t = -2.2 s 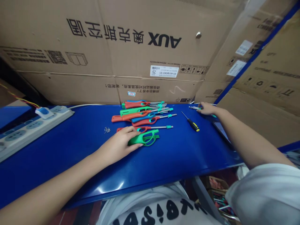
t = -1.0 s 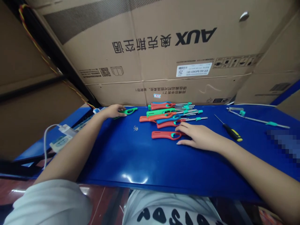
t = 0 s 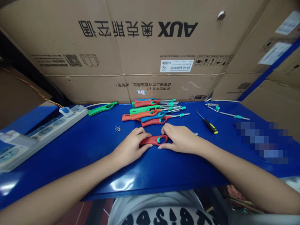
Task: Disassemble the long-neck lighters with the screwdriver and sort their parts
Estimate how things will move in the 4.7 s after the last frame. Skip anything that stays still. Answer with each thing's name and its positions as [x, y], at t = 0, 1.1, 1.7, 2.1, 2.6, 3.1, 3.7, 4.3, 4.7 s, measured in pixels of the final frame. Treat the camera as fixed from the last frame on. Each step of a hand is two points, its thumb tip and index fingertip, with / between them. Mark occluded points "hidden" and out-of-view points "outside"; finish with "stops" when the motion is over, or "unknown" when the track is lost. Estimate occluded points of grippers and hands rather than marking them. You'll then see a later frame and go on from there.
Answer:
red long-neck lighter: [153, 141] [155, 137] [151, 132] [153, 136] [154, 137] [154, 135] [153, 138] [148, 135] [139, 118]
metal lighter neck with wires: [196, 134] hidden [165, 136] [167, 135] [170, 135] [171, 130] [170, 130] [171, 127] [192, 102]
left hand: [152, 144]/[153, 138] [154, 142]/[154, 136] [151, 136]/[149, 132] [153, 141]/[152, 135] [154, 142]/[154, 135] [154, 140]/[153, 133] [152, 142]/[151, 141] [152, 137]/[151, 136] [153, 128]/[150, 127]
right hand: [159, 148]/[164, 136] [163, 143]/[166, 134] [168, 138]/[170, 137] [165, 138]/[167, 136] [172, 138]/[176, 138] [169, 132]/[169, 135] [167, 131]/[173, 135] [170, 127]/[173, 131] [188, 103]/[191, 113]

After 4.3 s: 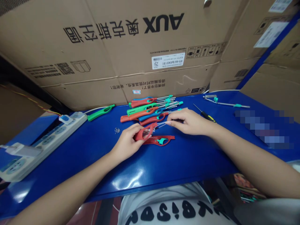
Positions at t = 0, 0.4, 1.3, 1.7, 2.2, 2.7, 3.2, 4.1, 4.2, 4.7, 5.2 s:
red long-neck lighter: [146, 133] [134, 118] [152, 137] [146, 136] [152, 140] [155, 142] [154, 142] [149, 139] [145, 139] [100, 118] [100, 117]
red long-neck lighter: [152, 119] [152, 119] [152, 119] [152, 119] [152, 119] [152, 119] [152, 119] [152, 119] [152, 119] [156, 127] [154, 140]
metal lighter neck with wires: [165, 123] [182, 97] [168, 136] [173, 125] [215, 101] [213, 101] [213, 99] [227, 99] stops
left hand: [150, 135]/[149, 134] [149, 126]/[147, 125] [154, 144]/[154, 134] [148, 144]/[147, 135] [151, 145]/[152, 136] [152, 145]/[156, 137] [149, 146]/[151, 140] [144, 143]/[147, 138] [137, 139]/[141, 136] [94, 119]/[94, 119] [103, 115]/[100, 111]
right hand: [167, 123]/[170, 127] [180, 97]/[186, 107] [165, 142]/[164, 138] [170, 128]/[171, 127] [212, 105]/[212, 105] [212, 104]/[207, 98] [207, 103]/[210, 101] [168, 121]/[165, 118] [168, 122]/[164, 117] [165, 134]/[166, 128] [166, 144]/[166, 134]

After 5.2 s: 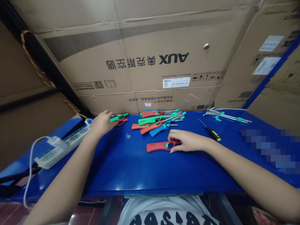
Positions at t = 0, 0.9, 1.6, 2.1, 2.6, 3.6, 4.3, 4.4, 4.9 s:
red long-neck lighter: [161, 146] [163, 148] [162, 143] [149, 129] [158, 142] [151, 131] [159, 143] [157, 142] [157, 140]
metal lighter neck with wires: hidden hidden hidden [171, 136] [172, 136] [166, 132] [175, 144] [174, 144] [208, 112]
left hand: [119, 122]/[117, 118] [163, 153]/[165, 146] [164, 149]/[163, 141] [154, 135]/[151, 130] [158, 145]/[157, 145] [162, 134]/[159, 137] [159, 147]/[163, 140] [158, 147]/[161, 140] [156, 146]/[157, 137]
right hand: [171, 152]/[171, 143] [168, 158]/[173, 145] [172, 143]/[173, 144] [171, 138]/[175, 141] [172, 138]/[173, 140] [165, 138]/[165, 138] [177, 148]/[178, 149] [176, 148]/[177, 149] [205, 115]/[206, 117]

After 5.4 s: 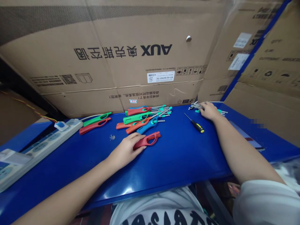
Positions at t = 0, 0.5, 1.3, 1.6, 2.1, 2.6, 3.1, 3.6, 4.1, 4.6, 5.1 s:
red long-neck lighter: [146, 141] [146, 140] [145, 143] [146, 143] [109, 129] [97, 128] [94, 128] stops
blue long-neck lighter: [147, 126] [147, 126] [147, 126] [147, 126] [147, 128] [151, 137] [142, 137] [144, 142] [146, 143] [148, 144] [150, 146]
metal lighter neck with wires: [202, 108] [203, 109] [211, 110] stops
metal lighter neck with wires: [164, 113] [164, 113] [164, 113] [164, 113] [164, 113] [171, 121] [181, 132] [181, 134] [181, 134] hidden hidden
left hand: [144, 146]/[147, 138] [144, 145]/[147, 137] [142, 146]/[143, 142] [143, 146]/[145, 141] [109, 132]/[111, 130] [95, 130]/[92, 129] [107, 126]/[108, 125] [143, 149]/[147, 142] [147, 150]/[149, 143] [149, 151]/[150, 144] [150, 154]/[151, 146]
right hand: [199, 108]/[197, 106] [205, 112]/[202, 110] [173, 116]/[170, 112] [162, 129]/[153, 126] [158, 125]/[156, 125] [161, 125]/[155, 124] [157, 138]/[157, 137] [153, 152]/[155, 139] [154, 155]/[156, 140] [155, 156]/[158, 142] [156, 160]/[159, 144]

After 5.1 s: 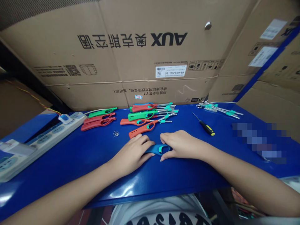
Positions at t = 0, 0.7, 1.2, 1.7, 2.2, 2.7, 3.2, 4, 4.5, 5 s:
blue long-neck lighter: [157, 149] [155, 145] [144, 125] [141, 143] [135, 130] [138, 129] [145, 136] [148, 141] [152, 145] [152, 149]
metal lighter neck with wires: hidden hidden [163, 138] [163, 134] [161, 128] [164, 138] [167, 145] [184, 112] hidden hidden
left hand: [154, 155]/[156, 146] [154, 150]/[156, 143] [144, 135]/[146, 130] [149, 143]/[146, 143] [151, 136]/[148, 135] [151, 137]/[148, 136] [148, 145]/[151, 138] [148, 146]/[153, 134] [148, 150]/[155, 141] [149, 156]/[152, 147]
right hand: [161, 162]/[164, 145] [162, 150]/[160, 138] [161, 139]/[165, 141] [163, 135]/[164, 138] [160, 131]/[162, 131] [161, 143]/[160, 141] [164, 148]/[164, 149] [181, 116]/[182, 115] unknown

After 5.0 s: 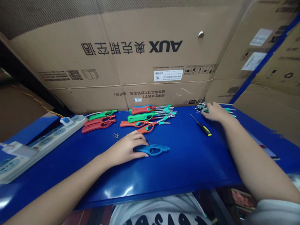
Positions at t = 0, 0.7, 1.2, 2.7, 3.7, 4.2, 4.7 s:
blue long-neck lighter: [151, 149] [153, 147] [155, 148] hidden [96, 117] stops
orange long-neck lighter: [143, 130] [143, 130] [146, 134] [150, 139] [154, 148] [154, 147] [153, 144]

